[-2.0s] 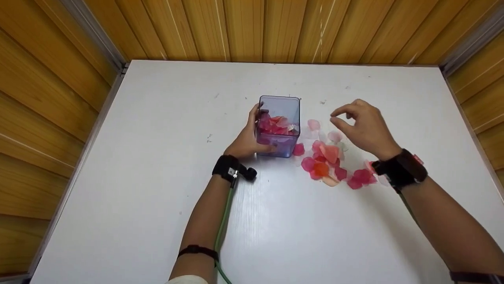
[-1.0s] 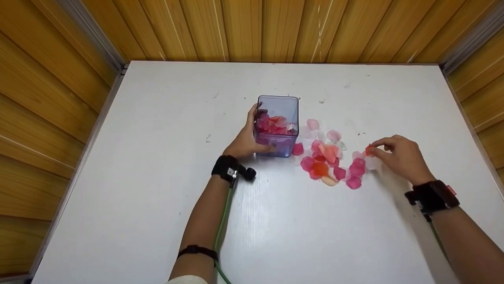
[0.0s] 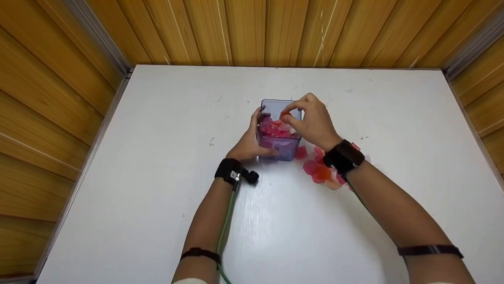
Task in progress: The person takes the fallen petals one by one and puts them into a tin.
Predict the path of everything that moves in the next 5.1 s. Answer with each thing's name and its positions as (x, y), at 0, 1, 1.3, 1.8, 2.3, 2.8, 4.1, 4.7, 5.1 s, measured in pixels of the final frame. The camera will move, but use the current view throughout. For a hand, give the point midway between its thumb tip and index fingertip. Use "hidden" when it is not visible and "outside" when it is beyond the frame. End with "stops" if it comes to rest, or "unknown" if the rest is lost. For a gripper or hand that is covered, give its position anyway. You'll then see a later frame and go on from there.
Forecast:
pale pink petal: hidden (364, 160) (363, 160) (333, 128) (286, 121) hidden hidden hidden hidden
white petal: hidden hidden hidden hidden hidden hidden (314, 120) (286, 121) hidden

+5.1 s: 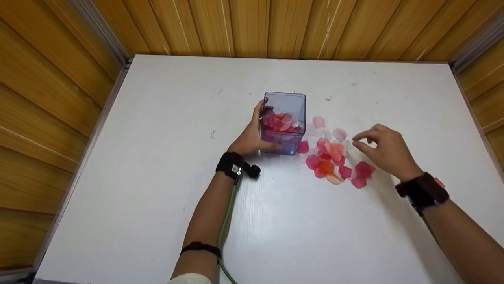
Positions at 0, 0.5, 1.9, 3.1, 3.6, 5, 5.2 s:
bright pink petal: (359, 181) (359, 181) hidden (358, 150) (314, 117) hidden hidden
bright pink petal: (364, 169) (362, 170) (287, 126) hidden hidden hidden hidden
right hand: (356, 145) (368, 174) (305, 111) (365, 153) (322, 119) (355, 171) (351, 174)

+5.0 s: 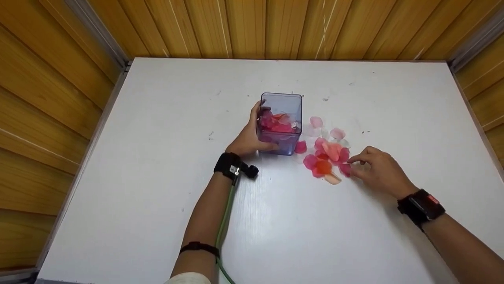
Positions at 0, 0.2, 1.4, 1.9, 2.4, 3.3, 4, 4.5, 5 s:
magenta petal: (345, 169) (343, 170) (286, 107) (283, 127) hidden hidden hidden hidden hidden
translucent white petal: hidden hidden hidden (341, 170) (341, 170) (326, 147) (282, 116) hidden hidden
right hand: (352, 171) (349, 174) (292, 109) (319, 121) (351, 170) (335, 147) (294, 114) (324, 138) (339, 183)

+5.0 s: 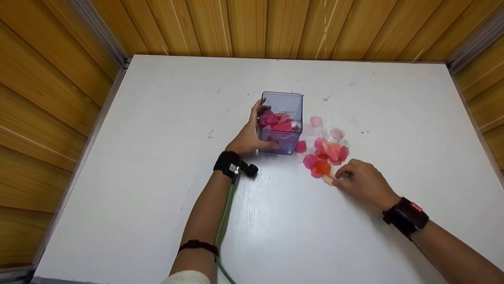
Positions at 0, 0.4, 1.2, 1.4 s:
peach petal: (329, 180) (338, 175) (330, 135) (321, 126)
bright pink petal: (310, 161) (316, 180) (326, 173) (326, 173)
orange petal: (323, 166) (325, 173) (310, 171) (310, 171)
right hand: (339, 182) (345, 176) (343, 136) (335, 126)

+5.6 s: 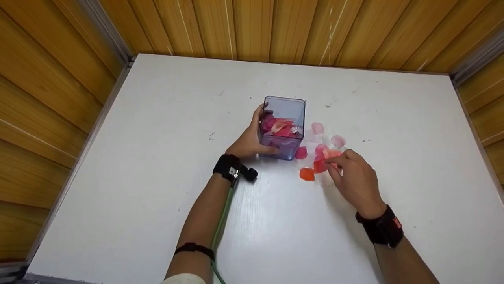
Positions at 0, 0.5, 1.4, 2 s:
bright pink petal: hidden (297, 118) (281, 125) hidden

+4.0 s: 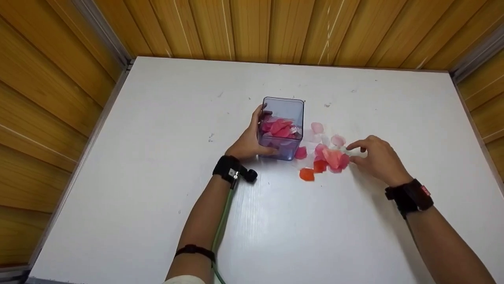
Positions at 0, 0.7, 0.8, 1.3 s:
deep pink petal: (344, 160) (337, 140) (329, 132) (283, 107)
right hand: (352, 156) (349, 139) (342, 132) (296, 107)

